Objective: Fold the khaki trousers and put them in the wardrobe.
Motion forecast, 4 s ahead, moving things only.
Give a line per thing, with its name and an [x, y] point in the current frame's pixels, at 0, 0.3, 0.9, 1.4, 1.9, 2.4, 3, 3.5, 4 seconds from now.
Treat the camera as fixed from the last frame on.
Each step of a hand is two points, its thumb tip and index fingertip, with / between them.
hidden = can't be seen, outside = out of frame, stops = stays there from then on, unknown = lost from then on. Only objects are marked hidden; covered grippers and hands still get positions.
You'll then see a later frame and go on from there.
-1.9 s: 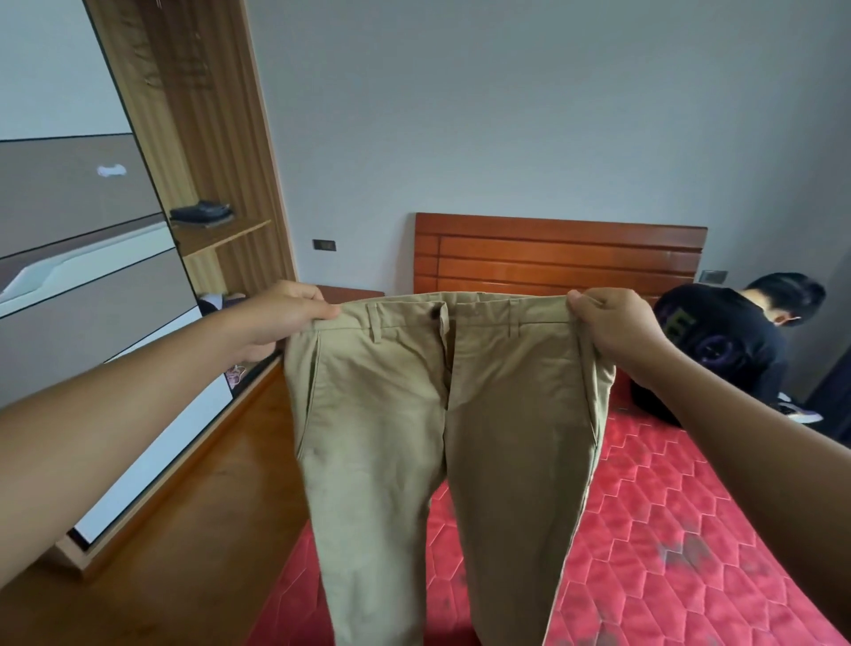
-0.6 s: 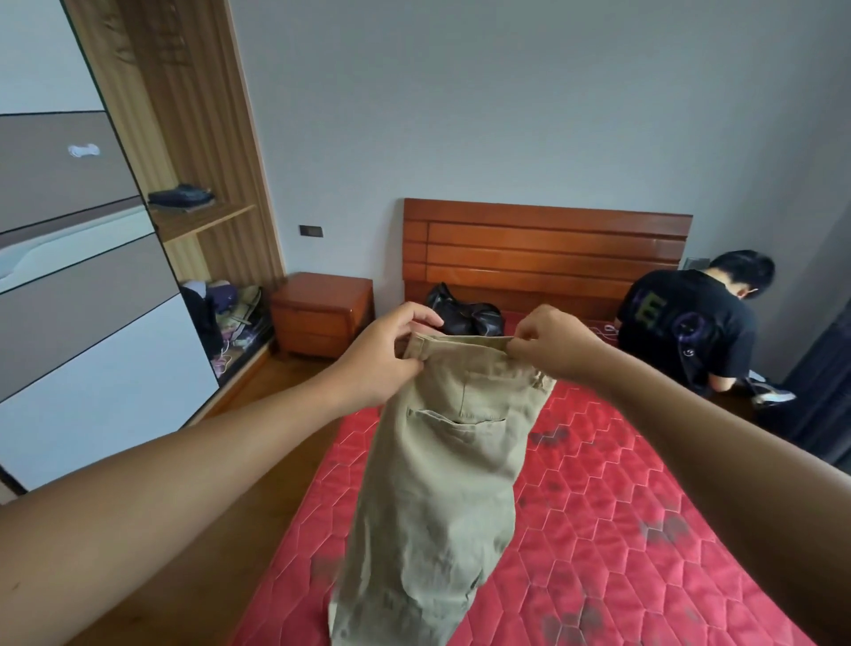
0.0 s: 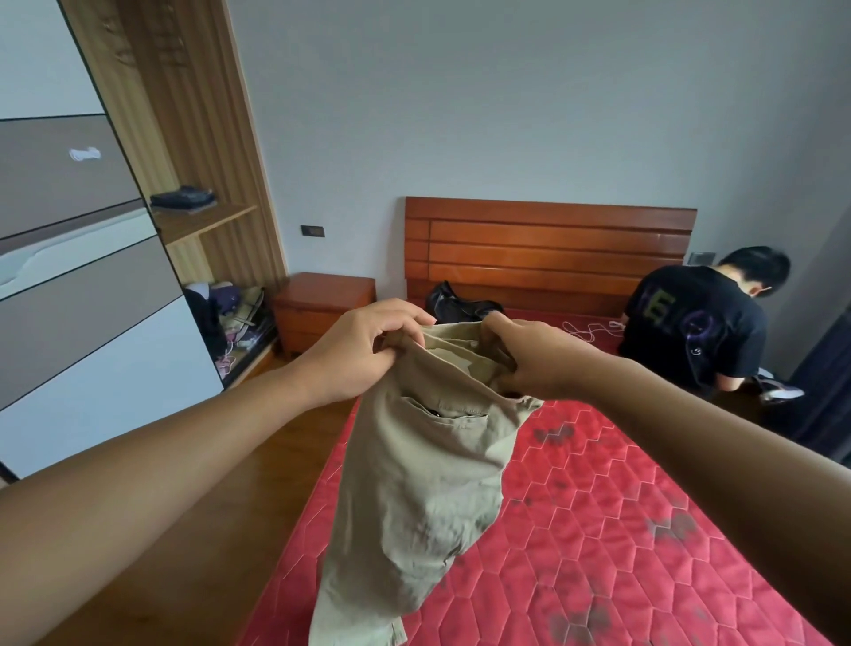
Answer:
khaki trousers: [423, 480] [409, 481] [429, 478] [452, 402] [454, 376] [432, 355] [444, 342] [373, 342] [364, 329]
left hand: [392, 348]/[422, 349] [379, 348]/[410, 355] [353, 372]/[363, 370] [385, 270]/[370, 273] [393, 245]/[387, 242] [443, 238]/[456, 191] [444, 175]/[447, 161] [376, 173]/[381, 161] [309, 163]/[317, 145]
right hand: [490, 379]/[488, 345] [486, 380]/[494, 373] [480, 350]/[487, 360] [512, 255]/[523, 273] [549, 291]/[555, 269] [472, 217]/[486, 169] [564, 333]/[550, 365] [483, 351]/[457, 390] [491, 340]/[474, 337]

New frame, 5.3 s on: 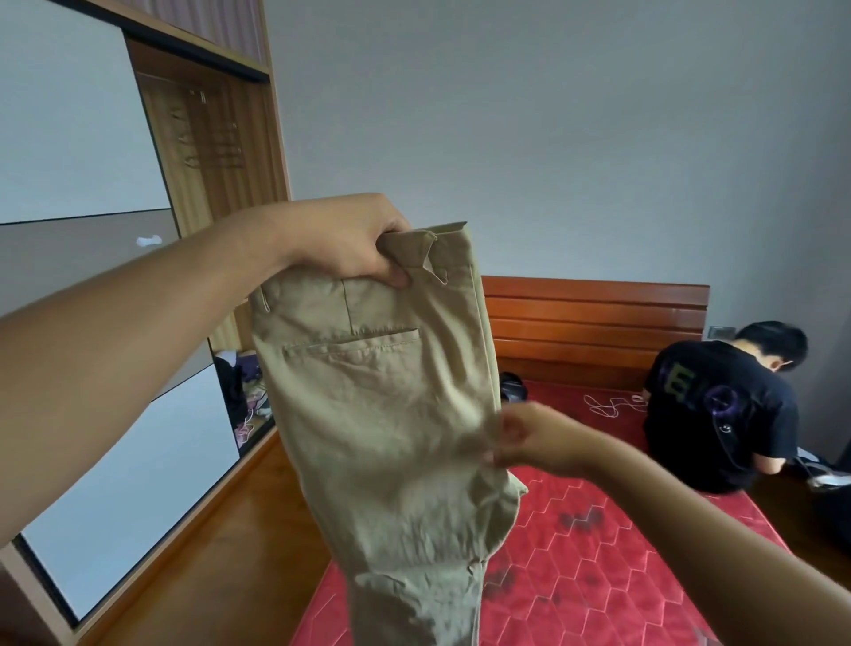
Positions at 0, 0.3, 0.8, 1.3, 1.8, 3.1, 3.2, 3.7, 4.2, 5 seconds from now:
khaki trousers: [392, 433] [430, 448] [519, 464] [516, 527] outside outside outside outside outside outside
left hand: [408, 284]/[415, 278] [448, 314]/[447, 302] [424, 337]/[423, 331] [482, 388]/[471, 379] [430, 541]/[429, 537] [447, 586]/[443, 571] [447, 576]/[443, 553] [445, 587]/[444, 566] outside outside
right hand: [482, 459]/[475, 441] [464, 303]/[466, 305] [618, 331]/[609, 325] [619, 409]/[601, 393] [519, 555]/[516, 551] [465, 593]/[470, 578] [461, 578]/[466, 557] [461, 579]/[468, 558] outside outside

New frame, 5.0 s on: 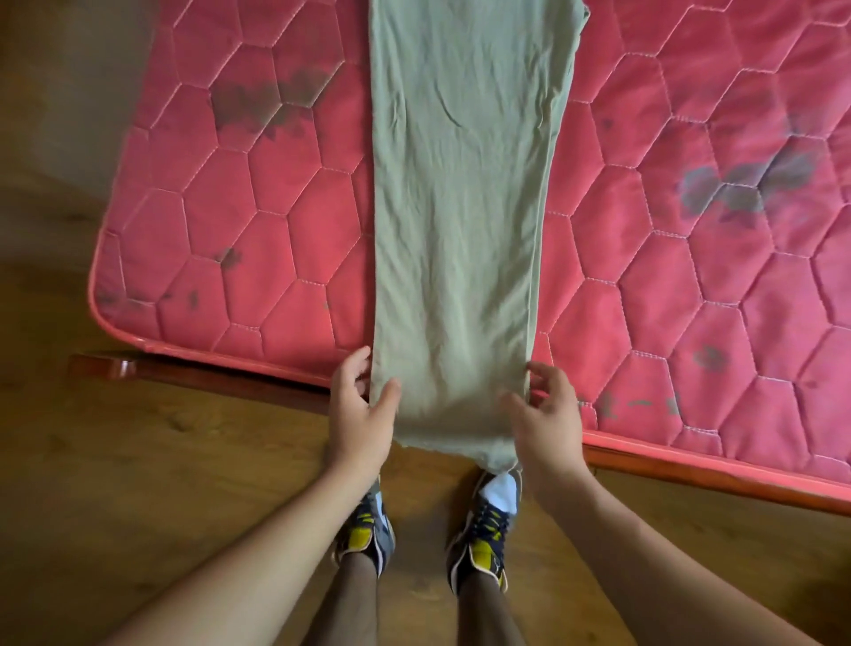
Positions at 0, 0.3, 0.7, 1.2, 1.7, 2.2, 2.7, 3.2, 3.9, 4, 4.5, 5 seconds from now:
khaki trousers: [459, 226] [457, 231] [455, 287] [456, 276] [462, 171] [458, 176] [452, 186] [450, 184] [460, 116] [458, 121] [455, 75] [457, 71]
left hand: [393, 382]/[372, 348] [392, 417]/[394, 388] [386, 503]/[392, 474] [360, 496]/[376, 452] [387, 293]/[383, 284] [383, 316]/[388, 302] [387, 344]/[375, 332] [414, 314]/[397, 260] [400, 237]/[390, 190] [389, 230]/[389, 204] [388, 13]/outside [382, 259]/[392, 250]
right hand: [505, 392]/[523, 360] [490, 435]/[494, 421] [493, 493]/[483, 474] [520, 499]/[490, 498] [504, 307]/[522, 299] [496, 315]/[510, 295] [503, 348]/[523, 335] [444, 311]/[467, 255] [486, 244]/[496, 194] [500, 233]/[504, 209] [511, 11]/[511, 16] [501, 259]/[492, 256]

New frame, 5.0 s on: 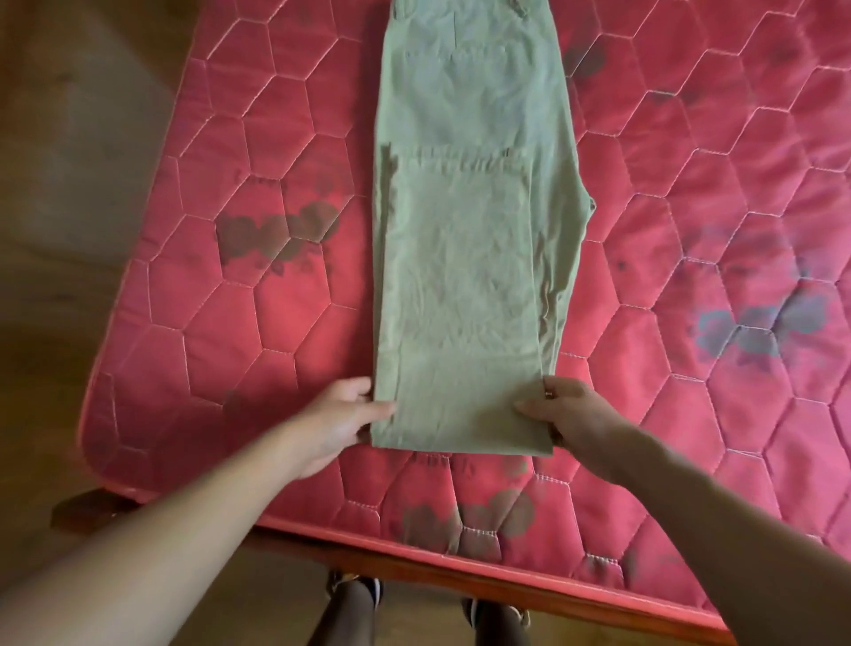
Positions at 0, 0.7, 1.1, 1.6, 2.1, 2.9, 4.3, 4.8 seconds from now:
khaki trousers: [472, 226] [470, 243] [470, 243] [469, 242] [463, 349] [466, 303] [467, 316] [465, 309]
left hand: [395, 411]/[404, 396] [421, 347]/[402, 294] [418, 270]/[403, 219] [397, 323]/[394, 316] [383, 354]/[367, 323] [409, 164]/[395, 158] [412, 313]/[399, 264] [408, 189]/[374, 139]
right hand: [518, 407]/[508, 399] [477, 345]/[499, 294] [483, 287]/[506, 241] [543, 329]/[545, 333] [554, 357]/[572, 342] [507, 180]/[507, 185] [488, 322]/[507, 275] [500, 195]/[527, 149]

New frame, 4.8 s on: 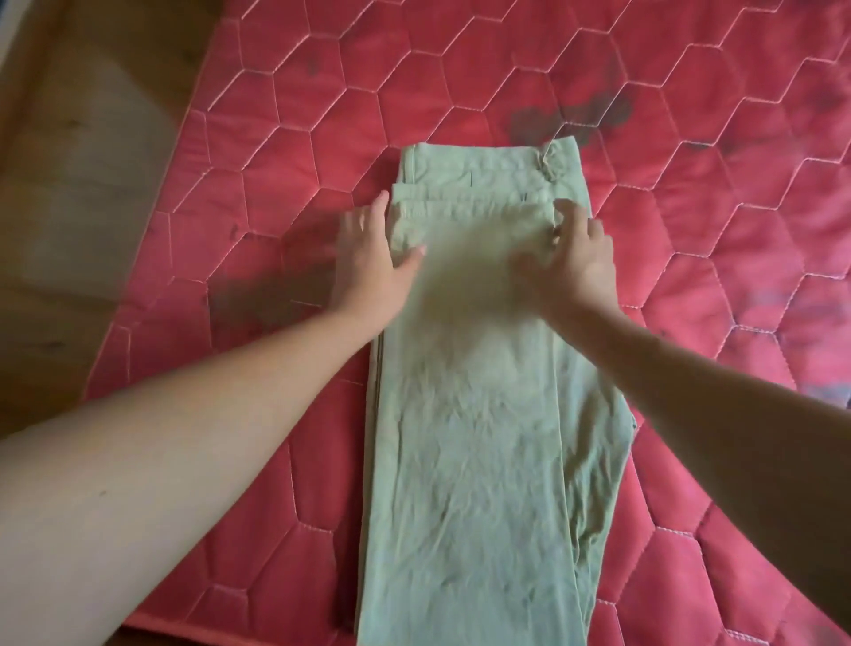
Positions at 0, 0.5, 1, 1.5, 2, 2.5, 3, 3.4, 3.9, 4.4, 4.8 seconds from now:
khaki trousers: [485, 386] [489, 375] [487, 371] [488, 374] [488, 374] [489, 384] [494, 397] [500, 276] [498, 311] [500, 399] [498, 357]
left hand: [420, 250]/[383, 197] [407, 209]/[400, 193] [408, 164]/[385, 111] [449, 277]/[437, 219] [421, 498]/[415, 432] [365, 526]/[390, 499] [325, 528]/[385, 500] [410, 287]/[413, 278] [385, 356]/[396, 329] [385, 398]/[402, 369] [406, 314]/[419, 293]
right hand: [524, 259]/[553, 207] [534, 208]/[542, 210] [535, 168]/[560, 138] [488, 280]/[515, 229] [501, 492]/[517, 427] [562, 563]/[560, 496] [616, 547]/[576, 523] [582, 296]/[577, 299] [578, 385]/[578, 376] [592, 450]/[565, 434] [577, 372]/[572, 363]

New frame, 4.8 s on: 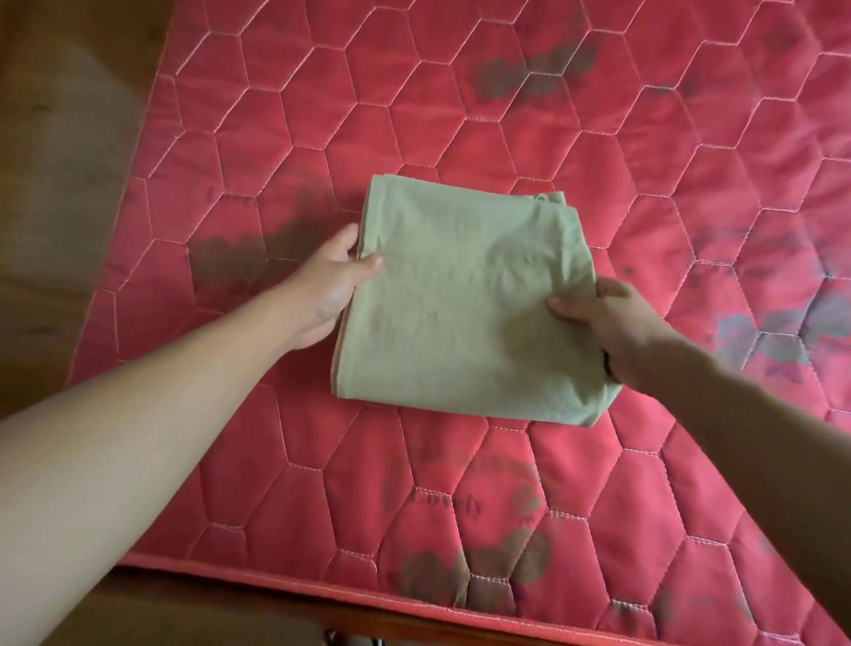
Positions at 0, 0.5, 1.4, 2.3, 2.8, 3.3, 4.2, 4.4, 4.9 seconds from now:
khaki trousers: [472, 300] [471, 276] [469, 288] [452, 466] [501, 193] [482, 281] [484, 280] [480, 308] hidden
left hand: [381, 261]/[393, 241] [389, 210]/[396, 204] [428, 319]/[413, 261] [395, 367]/[399, 358] [379, 302]/[409, 260] [441, 305]/[430, 247] [416, 271]/[369, 226] [426, 269]/[402, 261] unknown
right hand: [547, 309]/[543, 302] [559, 275]/[562, 275] [461, 348]/[494, 286] [495, 380]/[499, 343] [579, 299]/[574, 253] [474, 313]/[500, 253] [557, 286]/[593, 268] [551, 287]/[537, 298] unknown

